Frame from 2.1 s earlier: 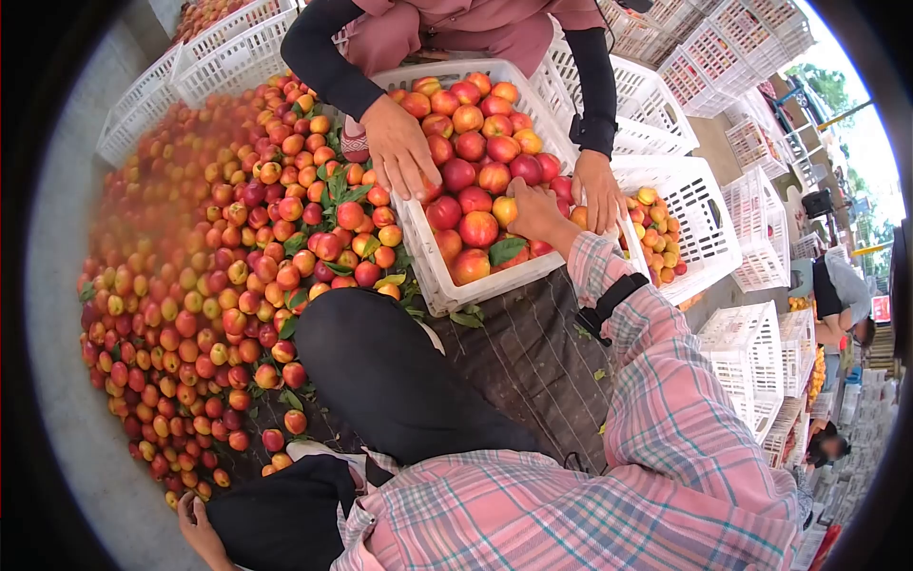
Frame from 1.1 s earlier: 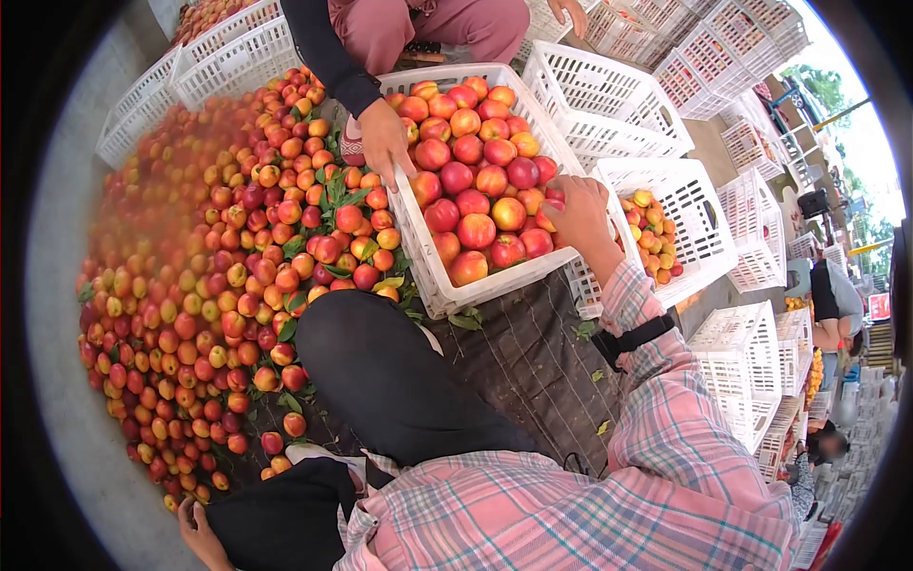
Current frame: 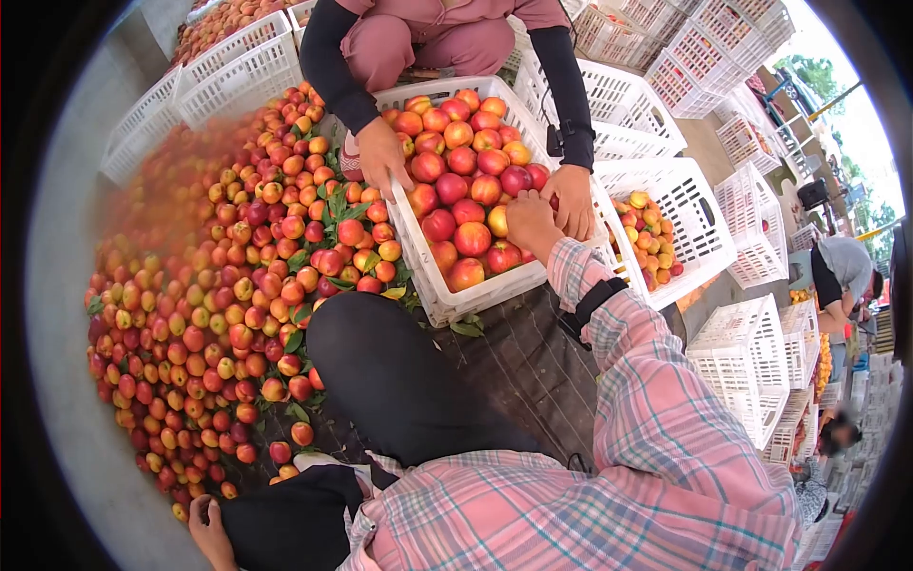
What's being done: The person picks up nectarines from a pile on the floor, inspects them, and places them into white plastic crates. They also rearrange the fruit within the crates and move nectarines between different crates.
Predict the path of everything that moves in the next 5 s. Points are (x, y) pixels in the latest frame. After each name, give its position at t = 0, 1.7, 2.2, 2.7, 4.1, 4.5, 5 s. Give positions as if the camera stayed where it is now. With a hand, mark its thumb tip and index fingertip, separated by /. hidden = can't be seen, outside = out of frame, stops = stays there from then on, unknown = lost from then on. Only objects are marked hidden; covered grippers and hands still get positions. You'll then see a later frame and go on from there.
white plastic crate of large red nectarines: (466, 193) (478, 193) hidden hidden (498, 185) stops
left hand: (207, 503)/(206, 500) (230, 512)/(221, 498) unknown
right hand: (512, 223)/(512, 207) (595, 210)/(605, 211) unknown

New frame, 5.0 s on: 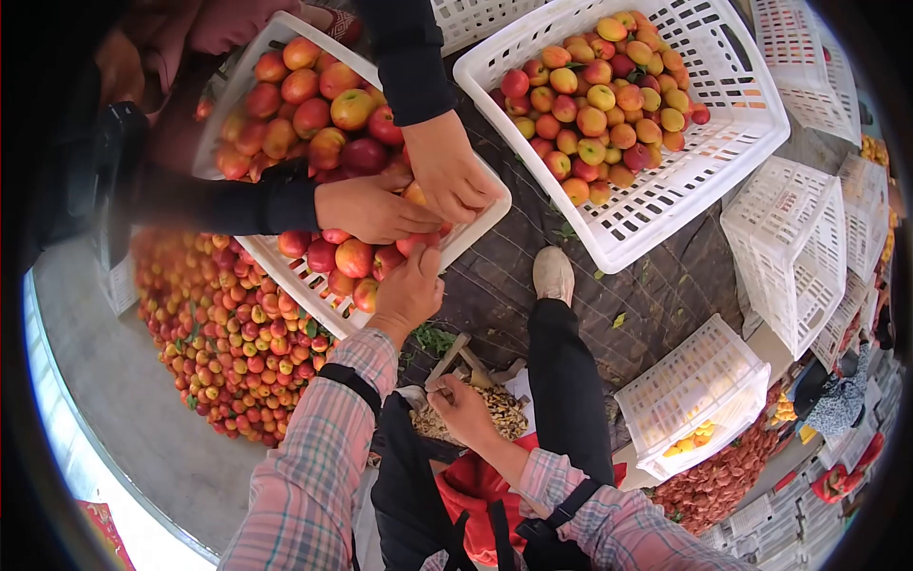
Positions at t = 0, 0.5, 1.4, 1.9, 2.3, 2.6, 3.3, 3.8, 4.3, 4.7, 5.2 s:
white plastic crate of large red nectarines: (345, 168) (347, 166) (349, 170) (350, 170) (349, 168) (352, 163) (341, 172) (337, 187) (339, 193) (340, 183) (332, 163)
right hand: (429, 396)/(432, 389) (431, 392)/(432, 386) (428, 394)/(429, 388) (427, 395)/(428, 390) (427, 394)/(428, 388) (430, 384)/(432, 377) (457, 199)/(456, 175) (455, 218)/(451, 182) (439, 216)/(424, 181) (551, 416)/(547, 386) (570, 464)/(579, 432)

